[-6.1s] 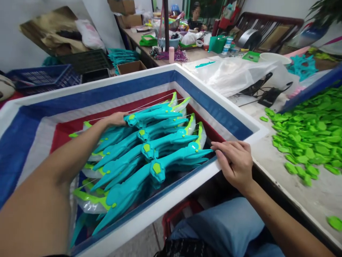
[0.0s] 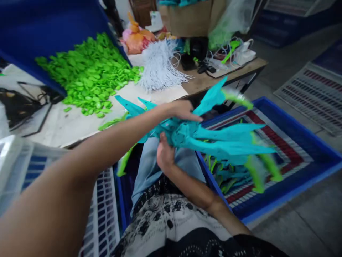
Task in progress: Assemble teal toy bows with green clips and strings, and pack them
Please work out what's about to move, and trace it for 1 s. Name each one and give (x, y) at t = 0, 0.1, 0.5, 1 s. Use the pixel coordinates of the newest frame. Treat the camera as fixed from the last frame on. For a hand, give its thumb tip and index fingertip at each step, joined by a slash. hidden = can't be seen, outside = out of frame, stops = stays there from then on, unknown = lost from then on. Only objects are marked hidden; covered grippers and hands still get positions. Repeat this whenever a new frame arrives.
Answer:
bunch of unstrung teal toy bows: (179, 133) (167, 149) (147, 160) (150, 162)
left hand: (201, 120)/(190, 117) (181, 139)/(177, 135) (170, 142)/(163, 143) (166, 143)/(162, 141)
right hand: (159, 133)/(162, 125) (147, 148)/(145, 144) (148, 181)/(149, 175) (162, 172)/(155, 155)

